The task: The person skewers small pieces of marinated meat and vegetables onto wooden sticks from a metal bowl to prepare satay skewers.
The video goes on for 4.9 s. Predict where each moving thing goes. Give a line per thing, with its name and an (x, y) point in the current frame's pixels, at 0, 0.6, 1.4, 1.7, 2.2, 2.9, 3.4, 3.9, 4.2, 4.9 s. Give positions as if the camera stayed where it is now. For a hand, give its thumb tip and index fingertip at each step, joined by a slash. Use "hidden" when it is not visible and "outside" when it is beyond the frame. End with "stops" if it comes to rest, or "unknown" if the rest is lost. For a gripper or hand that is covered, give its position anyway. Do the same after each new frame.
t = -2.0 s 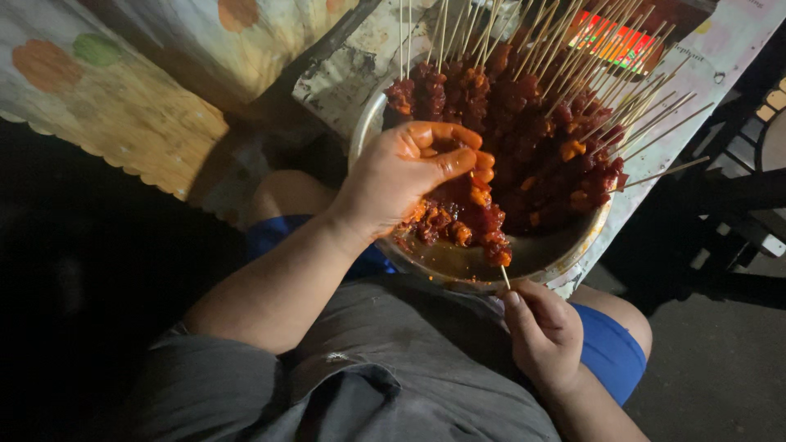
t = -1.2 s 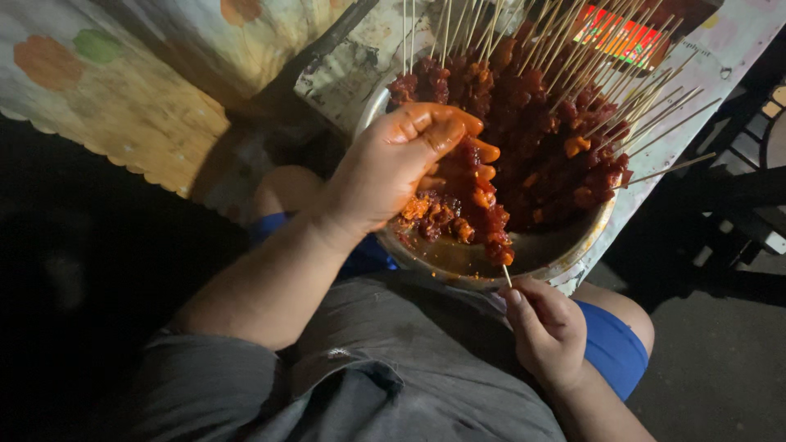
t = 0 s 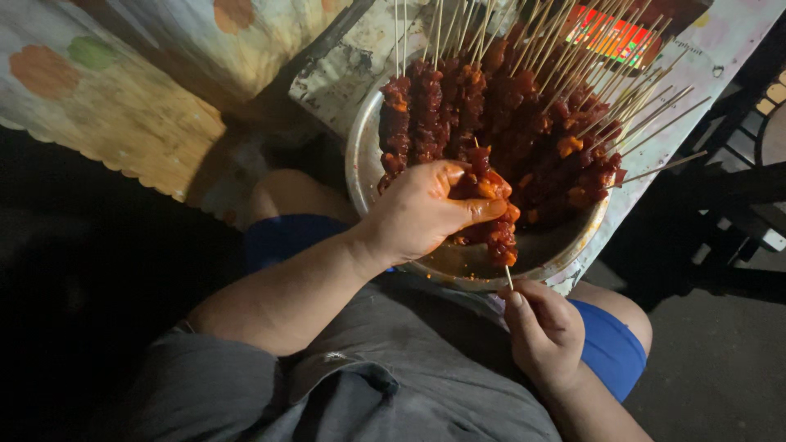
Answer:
wooden skewer loaded with marinated meat: (494, 211) (498, 206) (539, 186) (563, 171) (549, 154) hidden hidden hidden hidden hidden
left hand: (498, 204)/(508, 196) (507, 243)/(512, 230) (456, 215)/(452, 154) (445, 204)/(441, 163) (445, 228)/(453, 204) (453, 225)/(453, 211) stops
right hand: (514, 296)/(505, 292) (509, 295)/(503, 288) (558, 285)/(562, 261) (670, 173)/(665, 168) (578, 120)/(579, 111) (643, 141)/(650, 151) (604, 170)/(614, 176) (673, 117)/(659, 125) outside/(782, 113) outside

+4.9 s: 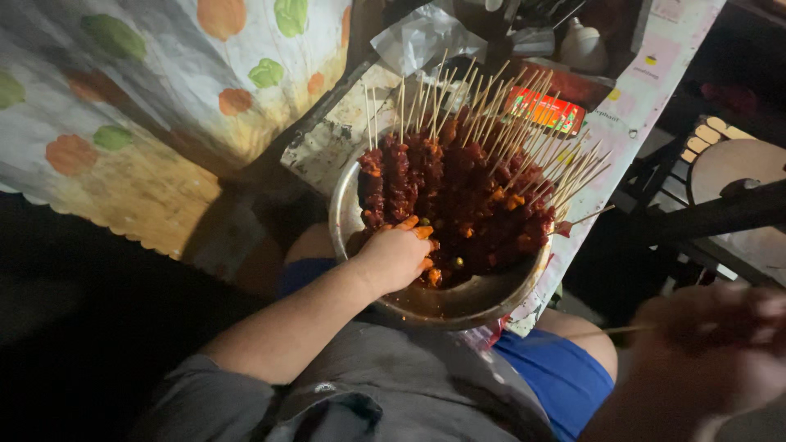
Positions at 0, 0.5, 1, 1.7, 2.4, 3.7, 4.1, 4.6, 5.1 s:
bare wooden skewer: (624, 329) (483, 314) (476, 264) (520, 271) (482, 269) (478, 266) (482, 265) (481, 269) (491, 261)
left hand: (424, 265)/(426, 253) (416, 262)/(416, 252) (427, 250)/(425, 242) (408, 272)/(402, 249) (416, 256)/(424, 232) (395, 254)/(395, 253) (406, 256)/(408, 259) (411, 256)/(409, 250) (391, 242)/(396, 240)
right hand: outside/(751, 326) (493, 358)/(475, 338) (502, 316)/(486, 303) (537, 341)/(522, 334) (502, 334)/(490, 329) (496, 327)/(484, 321) (499, 325)/(489, 319) (499, 329)/(488, 323) (504, 323)/(492, 317)

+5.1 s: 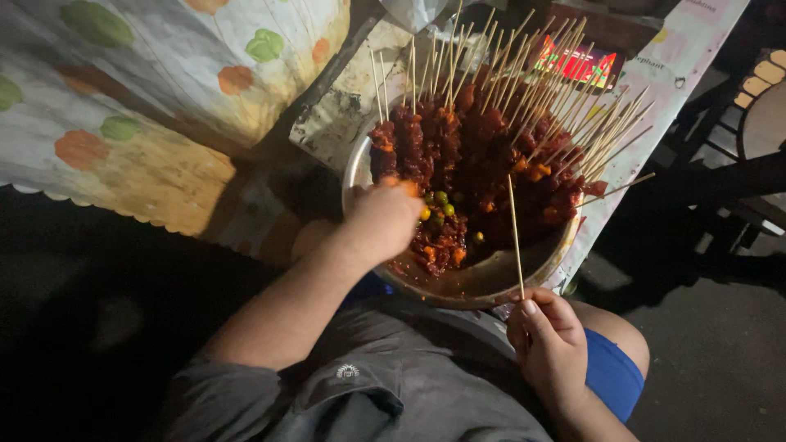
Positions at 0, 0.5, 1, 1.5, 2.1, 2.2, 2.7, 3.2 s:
left hand: (408, 220)/(414, 217) (441, 233)/(442, 233) (414, 211)/(409, 205) (402, 233)/(405, 223) (400, 249)/(404, 239) (415, 252)/(430, 242) (405, 200)/(422, 192) (384, 230)/(387, 234)

